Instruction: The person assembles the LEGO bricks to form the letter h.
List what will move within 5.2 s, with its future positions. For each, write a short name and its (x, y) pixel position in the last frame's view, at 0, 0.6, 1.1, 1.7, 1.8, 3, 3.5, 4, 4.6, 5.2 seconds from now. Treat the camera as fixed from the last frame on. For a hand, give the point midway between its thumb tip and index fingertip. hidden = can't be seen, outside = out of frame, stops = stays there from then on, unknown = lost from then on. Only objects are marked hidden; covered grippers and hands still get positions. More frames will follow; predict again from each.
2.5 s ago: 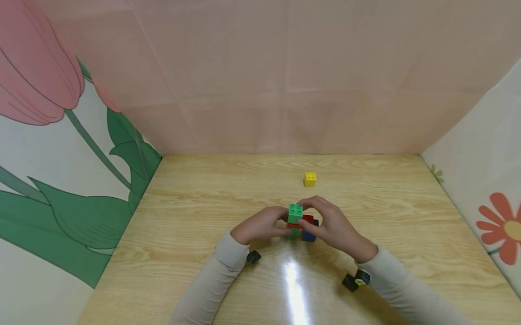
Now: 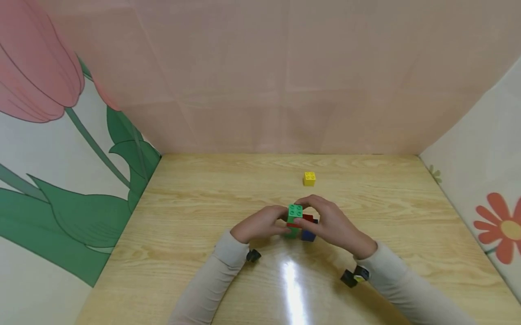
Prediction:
yellow square LEGO brick: (309, 179) (309, 179) (309, 179) (309, 179) (309, 179) (309, 179) (309, 179) (305, 181) (305, 184) (299, 186)
right hand: (304, 216) (303, 215) (303, 215) (304, 216) (303, 216) (325, 175) (322, 178) (320, 182) (320, 185) (316, 187)

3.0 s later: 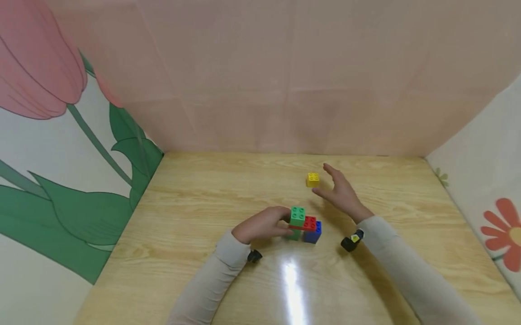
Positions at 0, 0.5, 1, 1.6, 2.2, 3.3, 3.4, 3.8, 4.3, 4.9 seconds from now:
yellow square LEGO brick: (313, 180) (313, 180) (309, 183) (309, 187) (303, 189) (299, 203) (300, 204) stops
right hand: (329, 177) (325, 179) (324, 183) (324, 187) (320, 190) (316, 205) (316, 206) (316, 208) (314, 208) (311, 209)

